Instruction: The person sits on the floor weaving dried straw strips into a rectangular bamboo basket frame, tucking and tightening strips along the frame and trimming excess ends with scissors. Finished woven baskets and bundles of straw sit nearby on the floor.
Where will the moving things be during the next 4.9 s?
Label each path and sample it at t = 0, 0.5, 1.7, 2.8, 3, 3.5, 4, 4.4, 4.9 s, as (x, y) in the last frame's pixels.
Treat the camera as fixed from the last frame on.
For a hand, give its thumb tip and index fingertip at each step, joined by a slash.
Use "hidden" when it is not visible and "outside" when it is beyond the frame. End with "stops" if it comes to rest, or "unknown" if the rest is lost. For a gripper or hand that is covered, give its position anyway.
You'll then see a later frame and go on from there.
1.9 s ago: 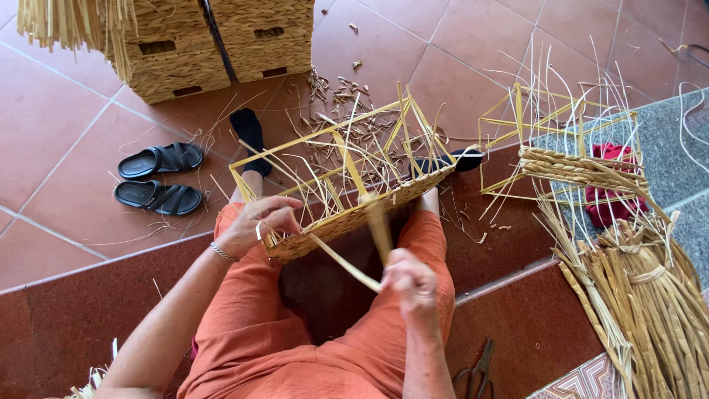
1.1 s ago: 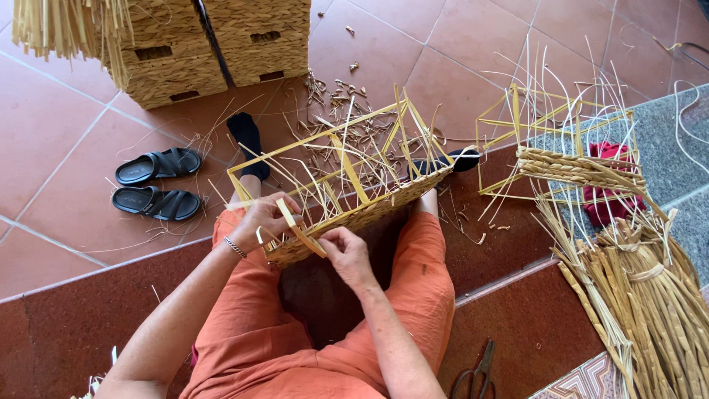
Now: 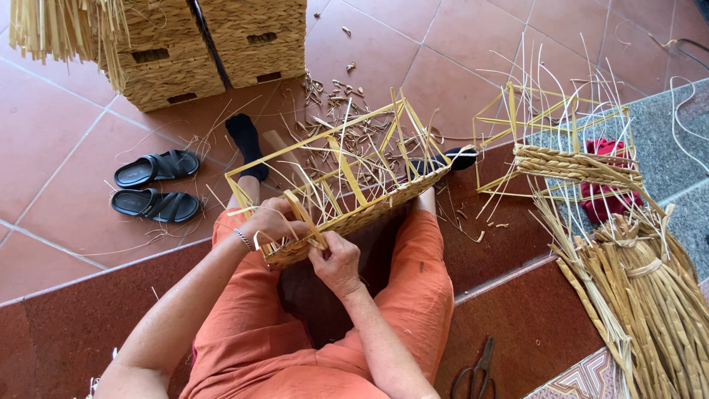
dried straw weaving strip: (302, 216) (318, 253) (343, 255) (320, 252) (318, 250) (297, 229) (310, 213) (314, 207) (301, 213)
left hand: (307, 228)/(307, 218) (301, 229)/(310, 221) (302, 237)/(300, 233) (295, 223)/(297, 202) (296, 222)/(304, 211) (310, 221)/(314, 217) (317, 224)/(317, 214) (319, 226)/(312, 221) (315, 228)/(314, 205)
right hand: (314, 242)/(321, 243) (342, 274)/(343, 259) (360, 262)/(362, 265) (312, 237)/(316, 251) (317, 227)/(311, 239) (322, 231)/(327, 235) (320, 227)/(328, 232) (319, 226)/(327, 230) (317, 234)/(321, 235)

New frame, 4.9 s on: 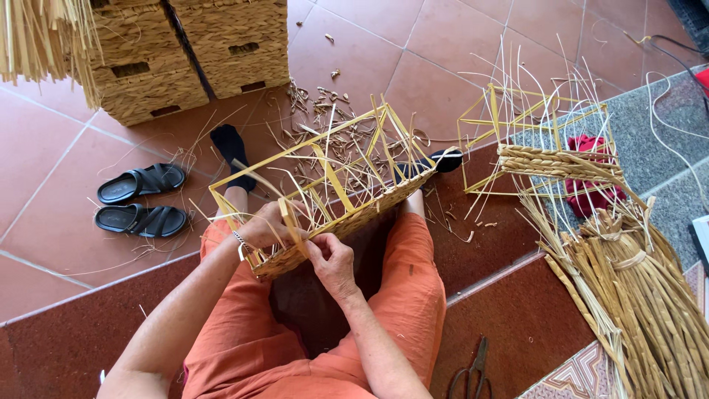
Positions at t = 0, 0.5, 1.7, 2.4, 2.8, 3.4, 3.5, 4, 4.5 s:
dried straw weaving strip: (290, 222) (338, 247) (387, 249) (360, 306) (369, 280) (326, 255) (322, 255) (300, 226) (315, 229)
left hand: (306, 236)/(304, 213) (294, 228)/(302, 227) (296, 227)/(297, 233) (314, 215)/(311, 215) (318, 208)/(318, 194) (299, 228)/(299, 199) (298, 227)/(303, 208) (300, 222)/(299, 221) (307, 231)/(300, 225)
right hand: (307, 243)/(311, 243) (367, 257)/(371, 258) (325, 240)/(337, 242) (361, 301)/(348, 292) (375, 287)/(365, 276) (326, 238)/(329, 252) (320, 236)/(321, 248) (314, 241)/(317, 240) (307, 237)/(317, 238)

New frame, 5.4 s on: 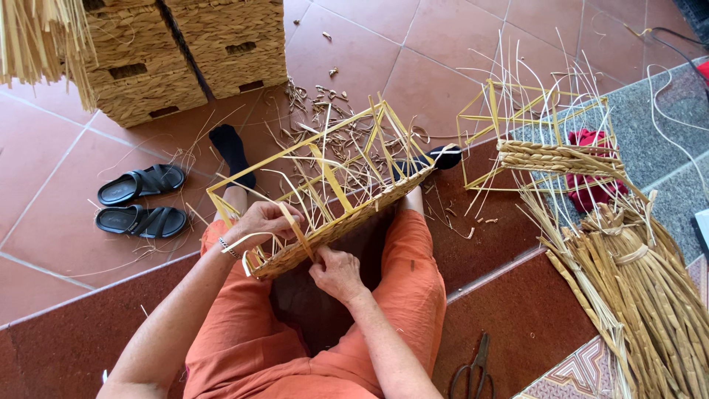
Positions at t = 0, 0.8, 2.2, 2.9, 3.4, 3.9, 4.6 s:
dried straw weaving strip: (299, 234) (304, 243) (353, 271) (305, 233) (307, 228) (303, 228) (305, 222)
left hand: (298, 217)/(304, 218) (299, 253)/(299, 231) (299, 218)/(302, 206) (300, 224)/(300, 221) (307, 229)/(297, 226) (307, 229)/(308, 221) (307, 229)/(302, 217)
right hand: (318, 263)/(319, 258) (304, 256)/(305, 259) (362, 249)/(359, 266) (316, 236)/(318, 236) (309, 236)/(321, 240) (312, 235)/(320, 238) (318, 236)/(314, 242)

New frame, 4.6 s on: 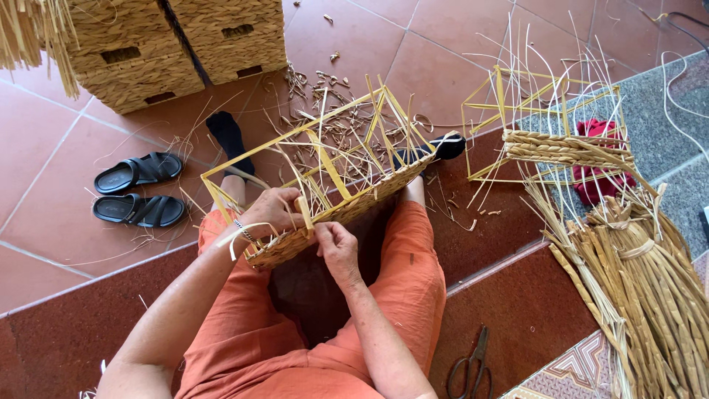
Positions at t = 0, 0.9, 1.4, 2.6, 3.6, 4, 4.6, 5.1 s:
dried straw weaving strip: (305, 213) (333, 253) (319, 232) (383, 233) (323, 217) (325, 213) (326, 212) (322, 218)
left hand: (306, 220)/(302, 208) (294, 249)/(299, 219) (303, 232)/(296, 223) (292, 227)/(307, 207) (299, 196)/(297, 198) (314, 211)/(319, 204) (318, 213)/(318, 210) (320, 215)/(323, 211)
right hand: (318, 227)/(313, 232) (334, 250)/(364, 214) (354, 228)/(356, 222) (391, 251)/(383, 231) (333, 216)/(336, 215) (319, 220)/(328, 222) (320, 215)/(329, 220) (325, 219)/(323, 226)

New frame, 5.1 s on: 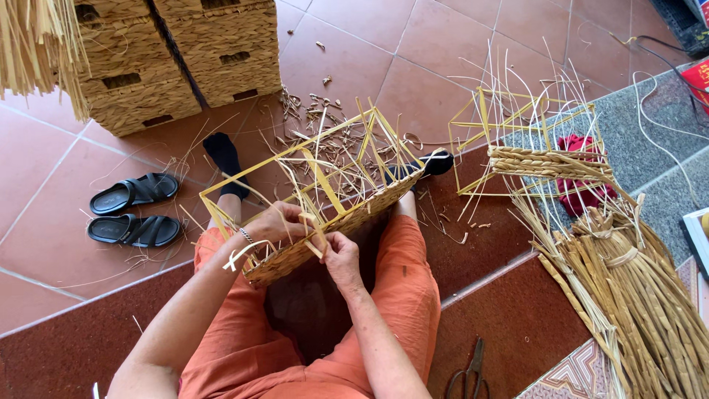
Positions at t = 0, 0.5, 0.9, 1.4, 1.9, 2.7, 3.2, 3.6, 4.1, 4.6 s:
dried straw weaving strip: (317, 234) (333, 242) (351, 234) (310, 229) (326, 233) (348, 287) (319, 233) (319, 228) (312, 220) (313, 217)
left hand: (315, 231)/(318, 227) (303, 242)/(316, 233) (311, 244)/(315, 233) (312, 248)/(309, 227) (305, 228)/(305, 229) (301, 217)/(298, 210) (306, 225)/(305, 196) (303, 223)/(306, 216) (310, 211)/(306, 208) (316, 228)/(311, 224)
right hand: (320, 235)/(317, 242) (354, 243)/(358, 244) (370, 244)/(385, 226) (319, 244)/(324, 244) (339, 240)/(345, 240) (347, 276)/(335, 264) (326, 241)/(334, 263) (338, 218)/(327, 229) (316, 234)/(322, 237) (313, 232)/(324, 237)

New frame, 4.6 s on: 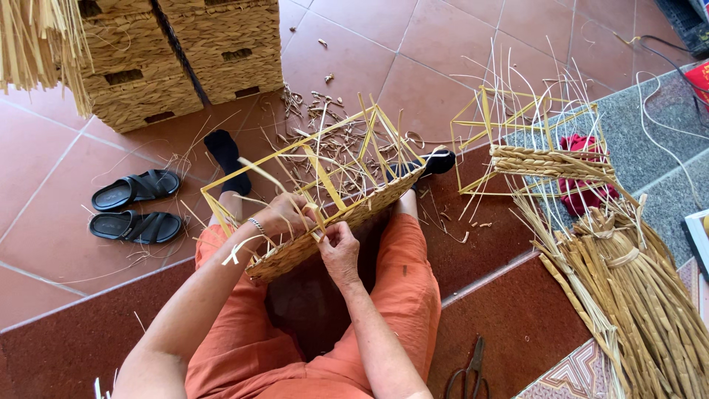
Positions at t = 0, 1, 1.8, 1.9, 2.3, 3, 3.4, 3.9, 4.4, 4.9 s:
dried straw weaving strip: (315, 215) (309, 228) (325, 245) (320, 241) (357, 249) (353, 239) (341, 235) (315, 211) stops
left hand: (317, 226)/(312, 222) (315, 220)/(320, 217) (311, 243)/(316, 220) (310, 239)/(313, 221) (307, 240)/(310, 221) (308, 234)/(312, 222) (309, 223)/(316, 208) (311, 224)/(314, 212) (315, 208)/(314, 205) (322, 222)/(319, 212)
right hand: (314, 230)/(325, 235) (325, 247)/(329, 245) (324, 259)/(333, 241) (321, 249)/(324, 242) (337, 237)/(344, 240) (371, 237)/(362, 231) (351, 243)/(351, 255) (316, 225)/(320, 238) (327, 228)/(333, 228) (323, 226)/(331, 232)

